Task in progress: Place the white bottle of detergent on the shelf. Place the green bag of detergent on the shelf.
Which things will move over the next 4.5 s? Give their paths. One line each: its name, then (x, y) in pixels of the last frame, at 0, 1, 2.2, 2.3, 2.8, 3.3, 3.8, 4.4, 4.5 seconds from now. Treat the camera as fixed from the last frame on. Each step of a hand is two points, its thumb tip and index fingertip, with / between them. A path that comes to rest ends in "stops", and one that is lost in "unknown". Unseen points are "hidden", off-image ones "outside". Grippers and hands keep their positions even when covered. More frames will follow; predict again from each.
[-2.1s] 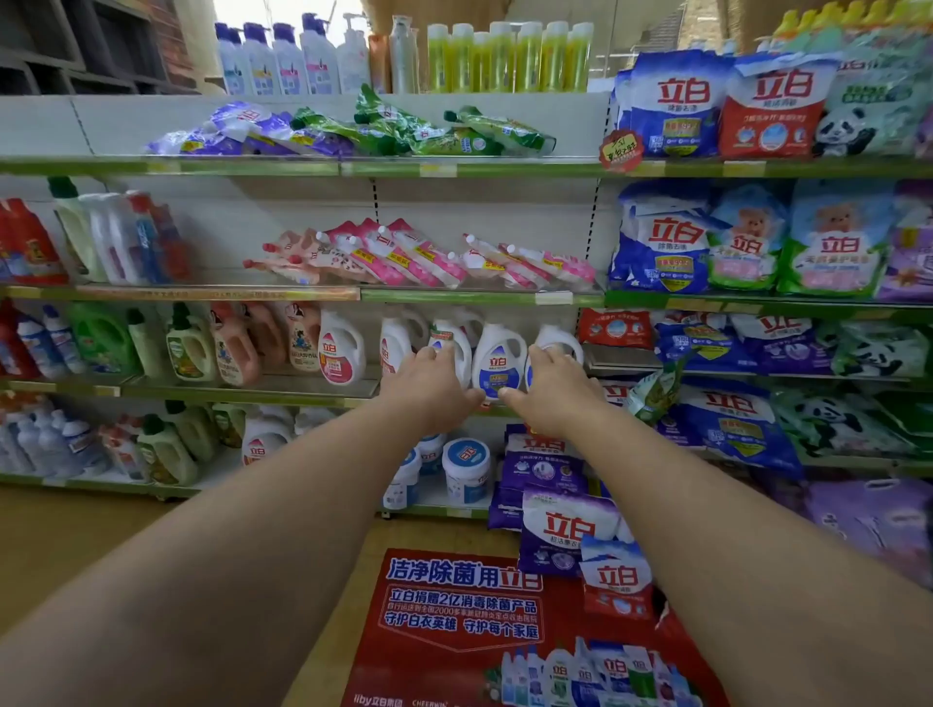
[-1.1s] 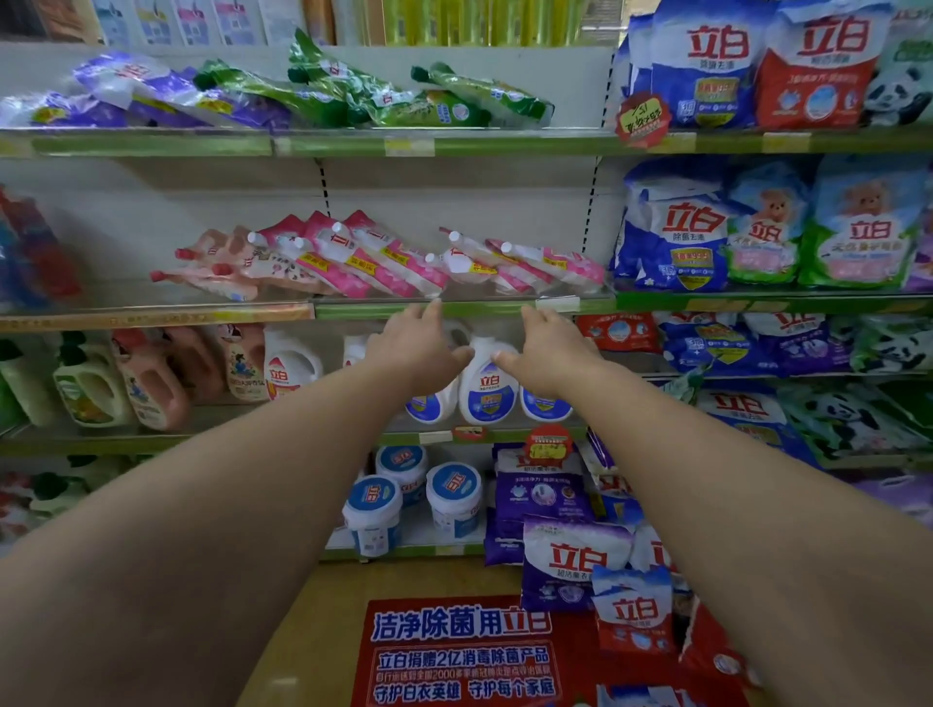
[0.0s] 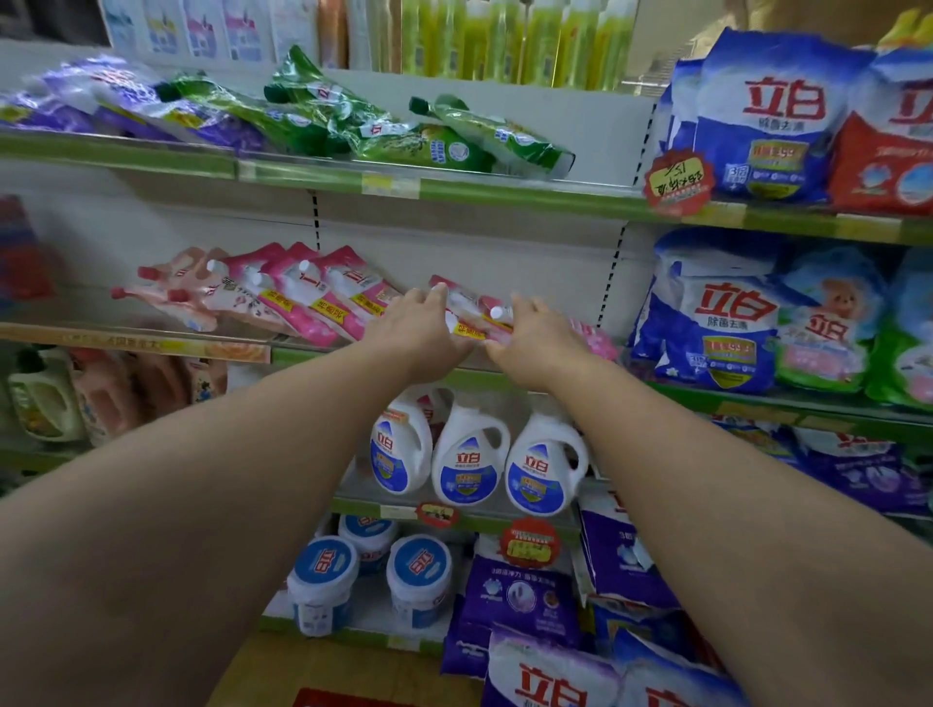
left hand: (482, 334)/(443, 282) (484, 284)/(453, 237) (501, 146)/(477, 129) (501, 144)/(473, 124) (480, 117)/(436, 110) (453, 88)/(423, 109) (454, 97)/(399, 102) (457, 95)/(405, 97) (456, 94)/(407, 94)
right hand: (481, 337)/(513, 293) (491, 289)/(526, 248) (500, 146)/(531, 117) (502, 144)/(534, 114) (515, 130)/(541, 105) (527, 120)/(552, 105) (504, 127)/(535, 109) (493, 159)/(515, 123) (498, 156)/(516, 124)

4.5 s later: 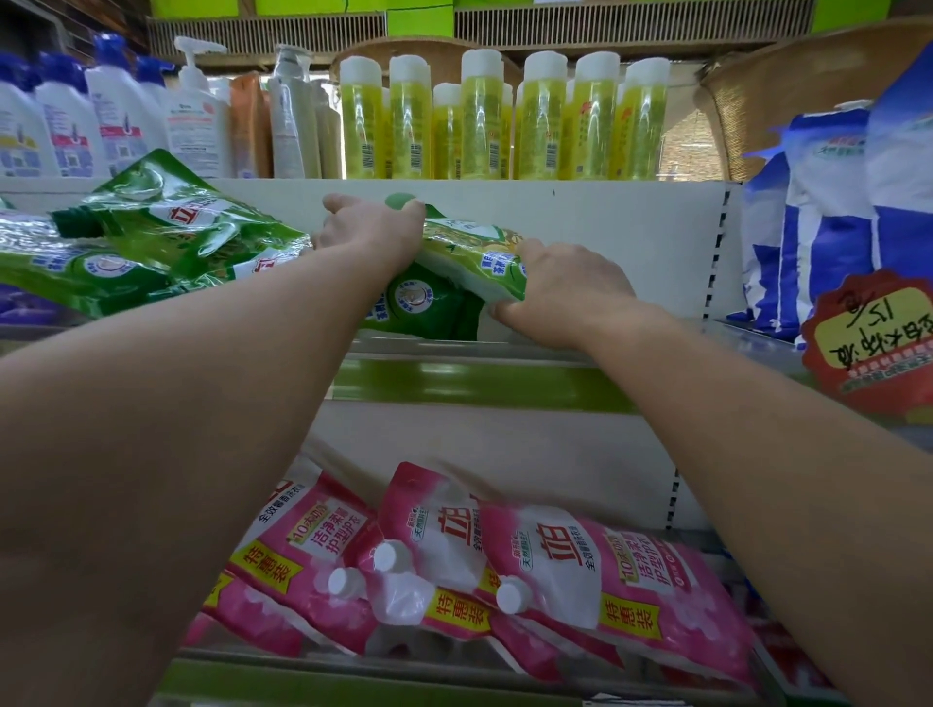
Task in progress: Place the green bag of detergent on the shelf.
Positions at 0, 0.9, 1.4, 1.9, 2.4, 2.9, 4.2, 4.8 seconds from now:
green detergent pouch: (466, 252) (464, 212) (495, 203) (566, 198) (577, 192) (582, 190) (622, 185) (623, 188)
left hand: (408, 200)/(329, 205) (537, 174)/(487, 240) (531, 232)/(490, 228) (544, 219)/(537, 196) (553, 210)/(543, 188) (602, 259)/(504, 211) (612, 309)/(527, 200) (611, 308)/(530, 208)
right hand: (488, 296)/(516, 239) (533, 257)/(552, 248) (496, 285)/(547, 228) (637, 170)/(680, 183) (613, 188)/(603, 233) (627, 184)/(652, 230) (669, 175)/(680, 228) (669, 181)/(674, 233)

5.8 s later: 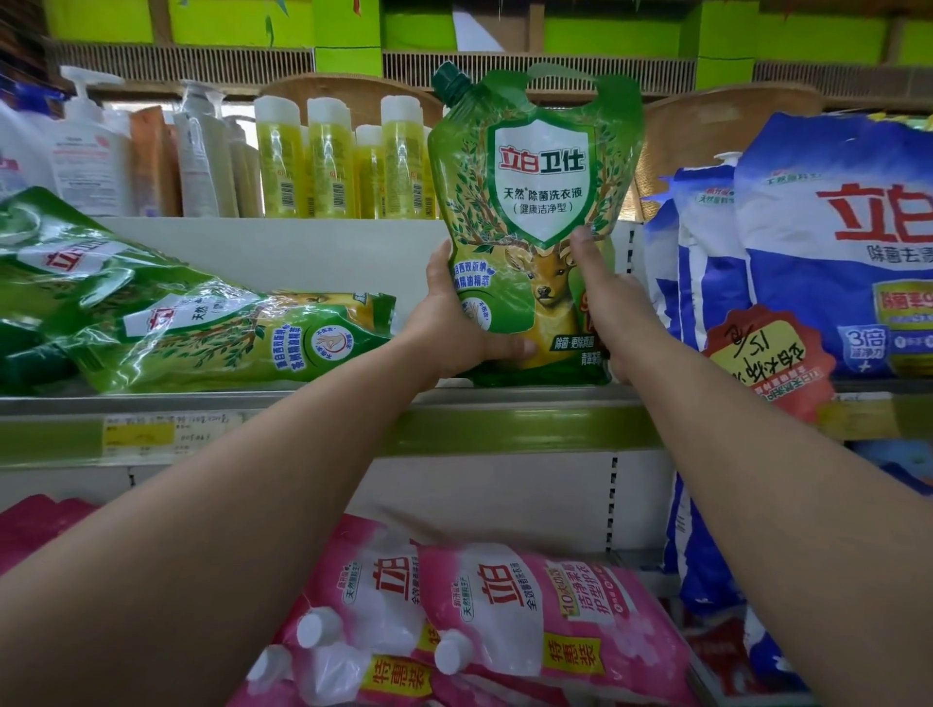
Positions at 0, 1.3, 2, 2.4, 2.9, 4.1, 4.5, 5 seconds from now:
green detergent pouch: (222, 335) (222, 335) (174, 338) (134, 340) (153, 339) (100, 304) (148, 211) (167, 221)
left hand: (533, 343)/(439, 241) (272, 307)/(245, 311) (172, 314)/(59, 297) (175, 318)/(61, 288) (164, 312)/(55, 285) (135, 279)/(91, 263) (171, 117)/(117, 78) (201, 77)/(170, 78)
right hand: (579, 223)/(596, 270) (318, 311)/(353, 288) (292, 332)/(332, 295) (264, 330)/(313, 296) (234, 304)/(299, 262) (245, 306)/(312, 285) (261, 265)/(313, 266) (268, 249)/(314, 266)

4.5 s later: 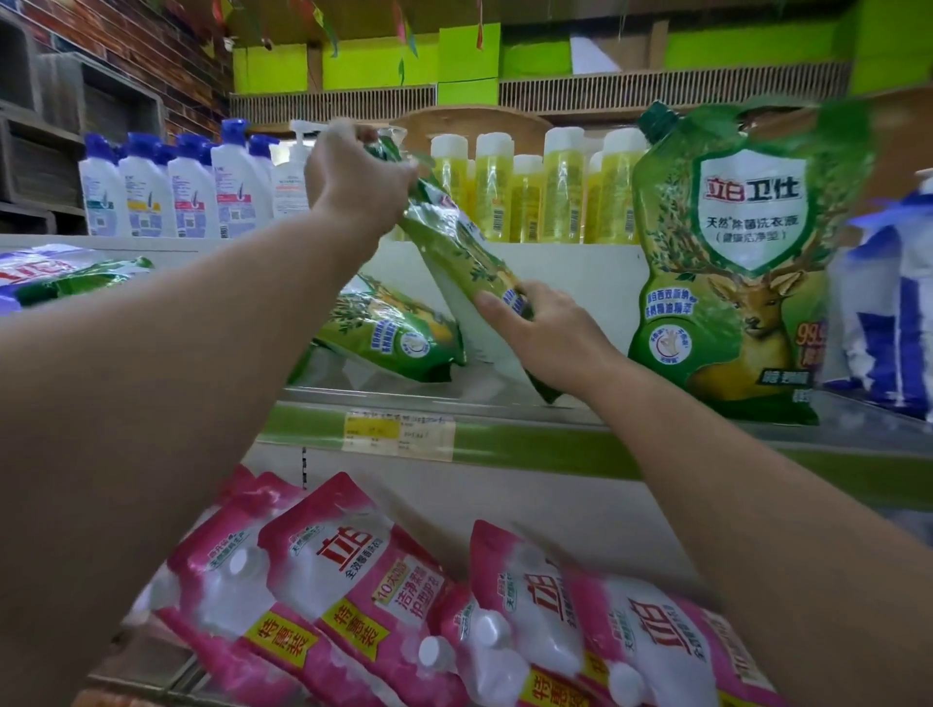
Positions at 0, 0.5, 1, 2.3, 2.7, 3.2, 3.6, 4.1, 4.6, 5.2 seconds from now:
green detergent pouch: (455, 245) (476, 255) (458, 223) (480, 244) (492, 246) (502, 242) (524, 248) stops
left hand: (418, 162)/(380, 132) (454, 128)/(420, 130) (527, 238)/(435, 275) (457, 306)/(471, 306) (450, 295)/(459, 289) (477, 267)/(396, 261) (518, 305)/(417, 261) (526, 326)/(413, 259) (527, 321)/(408, 256) (545, 299)/(448, 259)
right hand: (478, 287)/(503, 288) (486, 273)/(505, 288) (490, 287)/(497, 295) (513, 247)/(530, 292) (517, 254)/(540, 295) (518, 253)/(584, 283) (541, 254)/(604, 284) (539, 264)/(600, 286) (537, 276)/(602, 288) (555, 277)/(587, 291)

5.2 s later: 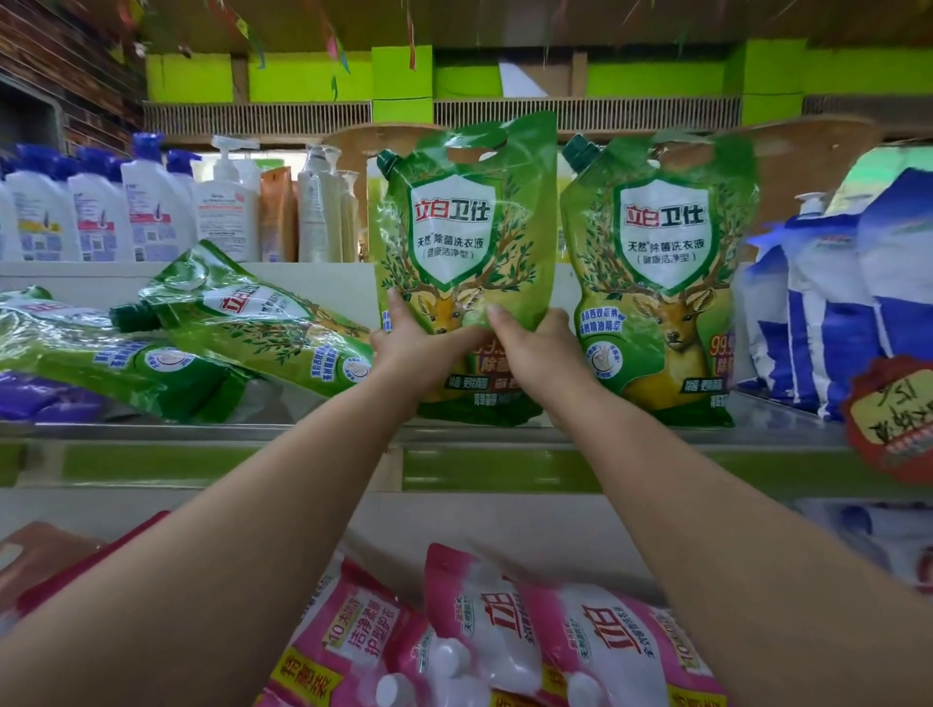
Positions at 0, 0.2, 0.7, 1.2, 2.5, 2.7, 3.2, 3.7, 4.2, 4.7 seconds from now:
left hand: (486, 321)/(389, 282) (490, 325)/(398, 287) (488, 325)/(403, 286) (504, 342)/(399, 289) (521, 310)/(460, 255) (652, 352)/(609, 287) (692, 346)/(593, 304) (654, 308)/(555, 295) (641, 321)/(548, 303) (635, 326)/(543, 306)
right hand: (494, 299)/(526, 310) (502, 309)/(530, 317) (510, 317)/(539, 319) (510, 245)/(545, 256) (674, 230)/(683, 242) (751, 248)/(773, 275) (678, 290)/(678, 319) (651, 305)/(699, 320) (649, 317)/(685, 317) (644, 321)/(672, 317)

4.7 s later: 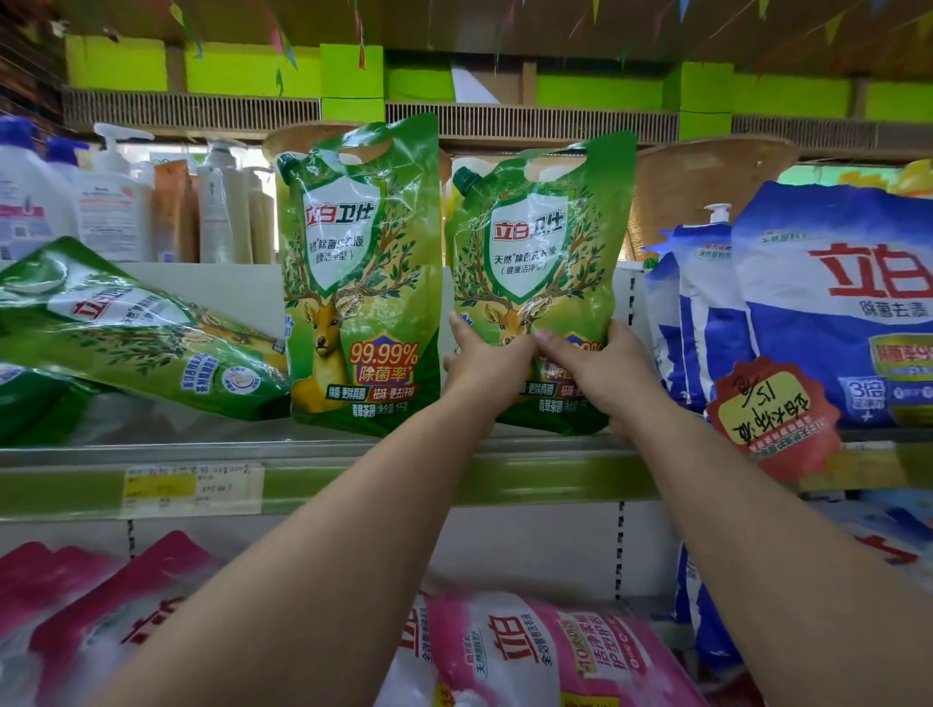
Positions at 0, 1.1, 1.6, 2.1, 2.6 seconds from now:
left hand: (528, 331)/(443, 310) (524, 313)/(511, 324) (342, 331)/(301, 308) (364, 360)/(300, 322) (368, 362)/(307, 320)
right hand: (535, 326)/(568, 321) (567, 274)/(607, 275) (372, 341)/(449, 315) (375, 366)/(440, 339) (393, 366)/(442, 351)

